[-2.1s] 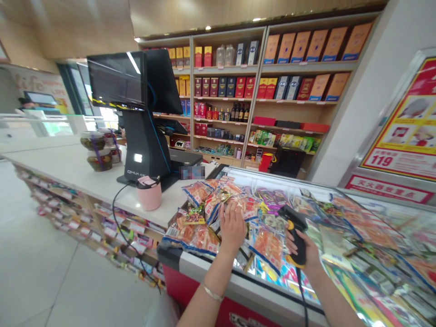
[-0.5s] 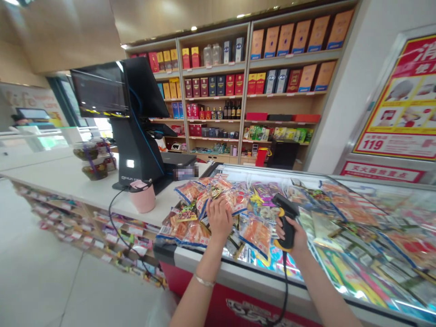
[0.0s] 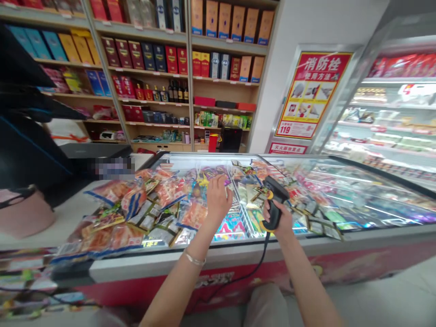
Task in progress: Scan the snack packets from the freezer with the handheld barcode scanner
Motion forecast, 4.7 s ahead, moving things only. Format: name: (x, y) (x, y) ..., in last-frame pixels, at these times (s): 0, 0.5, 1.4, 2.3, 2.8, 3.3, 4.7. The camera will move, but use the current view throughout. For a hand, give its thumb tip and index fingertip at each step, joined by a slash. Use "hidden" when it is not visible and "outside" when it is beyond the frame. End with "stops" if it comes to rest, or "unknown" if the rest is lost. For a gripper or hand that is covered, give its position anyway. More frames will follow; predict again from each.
black and yellow barcode scanner: (275, 203) (300, 207) (297, 209) (294, 211) (294, 212) (259, 201) (213, 204)
small green and white snack packet: hidden (253, 191) (251, 190) (249, 178) (249, 179) (187, 171) (161, 196)
left hand: (226, 188)/(228, 178) (268, 206)/(255, 190) (258, 193)/(249, 186) (251, 188)/(246, 179) (251, 188)/(247, 180) (193, 181)/(188, 172) (163, 217)/(152, 200)
right hand: (274, 202)/(271, 201) (299, 206)/(297, 206) (297, 206)/(294, 205) (293, 208)/(288, 207) (293, 208)/(288, 206) (258, 199)/(254, 196) (211, 200)/(211, 206)

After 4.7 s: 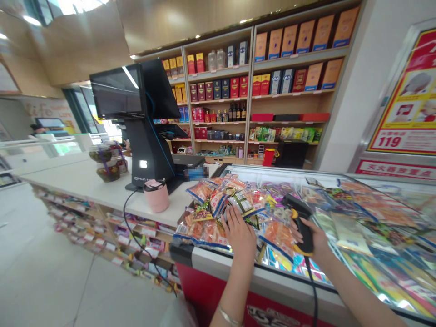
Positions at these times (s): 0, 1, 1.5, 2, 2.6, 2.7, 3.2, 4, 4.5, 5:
black and yellow barcode scanner: (302, 225) (301, 225) (302, 226) (373, 244) outside outside outside outside outside outside
small green and white snack packet: hidden hidden hidden hidden (396, 234) (396, 234) (397, 233) (369, 216) (350, 199) (348, 195)
left hand: (245, 224)/(235, 204) (245, 225)/(236, 206) (246, 224)/(235, 207) (252, 221)/(241, 204) (378, 226)/(368, 206) (377, 229)/(370, 211) (404, 248)/(388, 218) (379, 215)/(373, 213) (335, 196)/(340, 201) (357, 208)/(344, 198)

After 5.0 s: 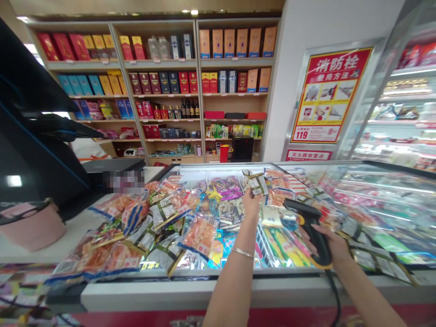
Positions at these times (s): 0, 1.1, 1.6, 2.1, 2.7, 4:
black and yellow barcode scanner: (313, 231) (315, 230) (316, 228) (316, 226) (228, 204) (214, 206)
small green and white snack packet: (257, 184) (262, 186) (262, 187) (262, 183) (167, 185) (164, 209)
left hand: (264, 194)/(257, 187) (264, 196)/(260, 181) (265, 197)/(260, 182) (267, 195)/(261, 182) (169, 197)/(155, 185) (161, 224)/(169, 219)

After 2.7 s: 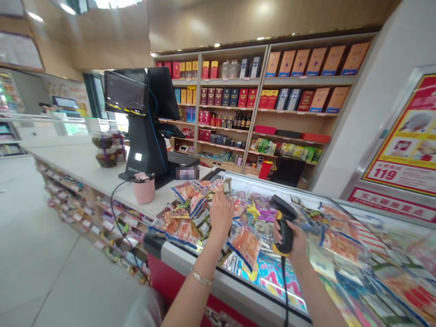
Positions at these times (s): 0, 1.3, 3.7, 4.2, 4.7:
black and yellow barcode scanner: (285, 225) (266, 222) hidden hidden outside
small green and white snack packet: (227, 187) (221, 208) (214, 211) stops
clear packet of orange snacks: (343, 245) (343, 245) (347, 247) (349, 258) (339, 235)
left hand: (231, 199)/(223, 185) (223, 219)/(229, 217) (369, 278)/(353, 252) (361, 275)/(342, 245) (345, 250)/(324, 223)
right hand: (286, 222)/(281, 228) (268, 218)/(263, 224) unknown

